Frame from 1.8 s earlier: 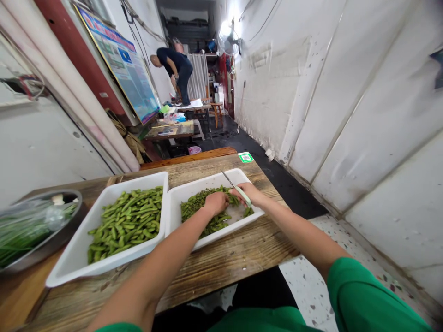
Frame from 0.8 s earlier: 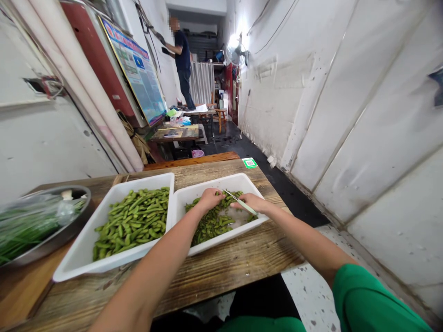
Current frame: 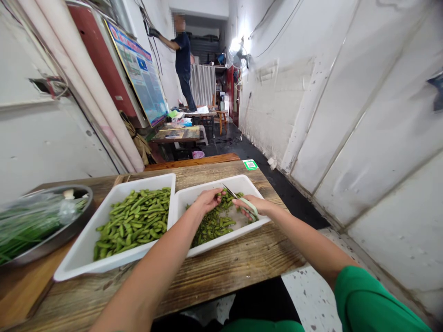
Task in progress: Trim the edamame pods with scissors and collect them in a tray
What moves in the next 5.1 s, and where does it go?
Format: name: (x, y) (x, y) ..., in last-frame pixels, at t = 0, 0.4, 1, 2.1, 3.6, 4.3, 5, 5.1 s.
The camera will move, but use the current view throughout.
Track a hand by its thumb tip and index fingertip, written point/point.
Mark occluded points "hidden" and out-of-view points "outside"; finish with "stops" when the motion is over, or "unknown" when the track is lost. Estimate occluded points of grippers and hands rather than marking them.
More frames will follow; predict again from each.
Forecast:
scissors with pale green handles: (240, 200) (241, 201) (246, 190) (238, 203) (247, 188) (246, 189) (242, 199) (241, 199)
left hand: (222, 190)/(222, 190) (219, 188)/(218, 190) (203, 190)/(201, 193) (226, 196)/(222, 198) (226, 196)/(226, 197) (237, 201)/(233, 200) (226, 191)/(222, 194) (224, 191)/(220, 193)
right hand: (231, 202)/(239, 209) (233, 206)/(245, 210) (237, 192)/(244, 197) (231, 210)/(243, 211) (238, 190)/(245, 196) (238, 192)/(244, 197) (233, 202)/(242, 206) (233, 203)/(242, 207)

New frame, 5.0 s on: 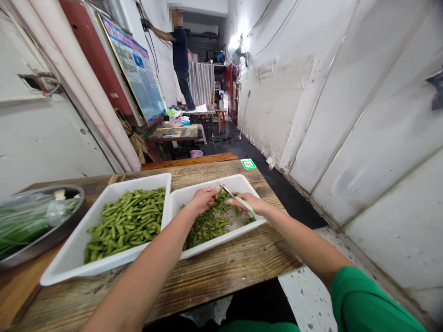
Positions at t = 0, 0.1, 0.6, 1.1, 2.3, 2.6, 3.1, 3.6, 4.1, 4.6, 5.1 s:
scissors with pale green handles: (238, 200) (237, 200) (238, 202) (241, 193) (237, 201) (236, 200) (236, 202) (240, 192) (241, 191) (239, 194) (237, 199)
left hand: (222, 191)/(217, 195) (220, 191)/(216, 193) (221, 194)/(218, 195) (216, 185)/(215, 189) (224, 193)/(220, 196) (224, 194)/(221, 196) (224, 196)/(221, 198) (222, 194)/(222, 204) (228, 216)/(229, 213) (227, 213)/(224, 213) (223, 192)/(219, 194)

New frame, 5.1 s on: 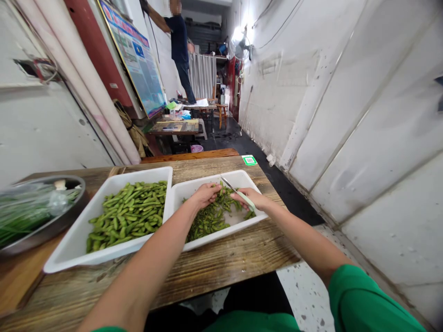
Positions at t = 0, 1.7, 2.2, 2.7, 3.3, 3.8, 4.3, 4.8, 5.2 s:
green edamame pod: (218, 187) (218, 187) (135, 172) hidden hidden hidden hidden hidden hidden
left hand: (224, 187)/(221, 189) (221, 186)/(218, 186) (143, 174)/(139, 169) (220, 204)/(220, 205) (221, 187)/(224, 189) (223, 187)/(224, 191) (224, 192)/(221, 195) (219, 188)/(215, 189) (213, 186)/(212, 187)

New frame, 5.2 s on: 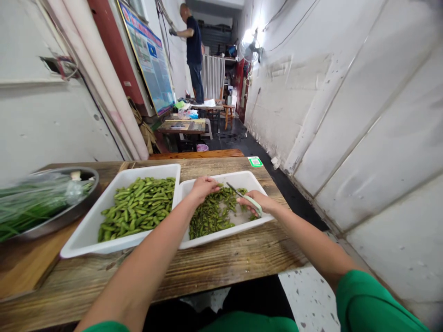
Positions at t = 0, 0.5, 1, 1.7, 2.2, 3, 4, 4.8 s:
left hand: (220, 185)/(219, 185) (217, 205)/(217, 208) (230, 190)/(229, 187) (230, 196)/(227, 197) (227, 189)/(223, 188) (215, 201)/(215, 200) (228, 213)/(224, 212) (230, 191)/(227, 193)

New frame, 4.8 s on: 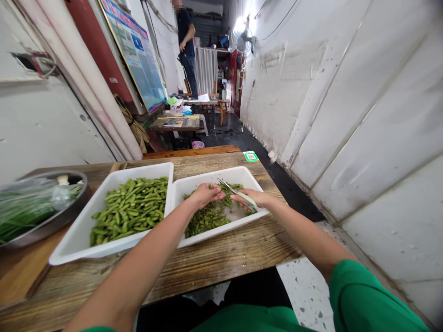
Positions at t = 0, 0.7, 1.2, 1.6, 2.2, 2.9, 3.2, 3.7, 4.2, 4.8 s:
left hand: (224, 188)/(221, 190) (222, 189)/(218, 188) (224, 189)/(220, 188) (228, 195)/(228, 196) (228, 191)/(227, 193) (225, 189)/(224, 189) (224, 186)/(220, 186) (227, 189)/(223, 188) (227, 197)/(226, 198) (225, 187)/(222, 188)

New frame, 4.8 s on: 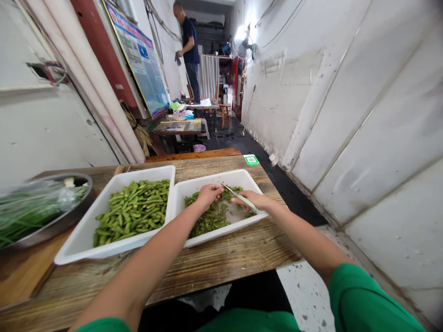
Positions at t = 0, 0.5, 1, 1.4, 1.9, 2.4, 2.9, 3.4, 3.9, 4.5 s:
scissors with pale green handles: (239, 196) (239, 196) (239, 195) (238, 195) (239, 193) (244, 184) (248, 180) (241, 194) stops
left hand: (225, 189)/(222, 191) (228, 191)/(225, 191) (223, 186)/(219, 188) (222, 187)/(216, 187) (216, 184)/(211, 184) (178, 194)/(177, 195) (233, 200)/(234, 201) (220, 190)/(220, 189) (221, 192)/(221, 191) (219, 189)/(215, 190)
right hand: (231, 202)/(242, 204) (231, 202)/(242, 205) (231, 200)/(241, 204) (230, 199)/(236, 205) (231, 198)/(241, 203) (237, 188)/(243, 192) (241, 183)/(242, 185) (232, 197)/(240, 202) (231, 201)/(241, 204) (232, 201)/(243, 203)

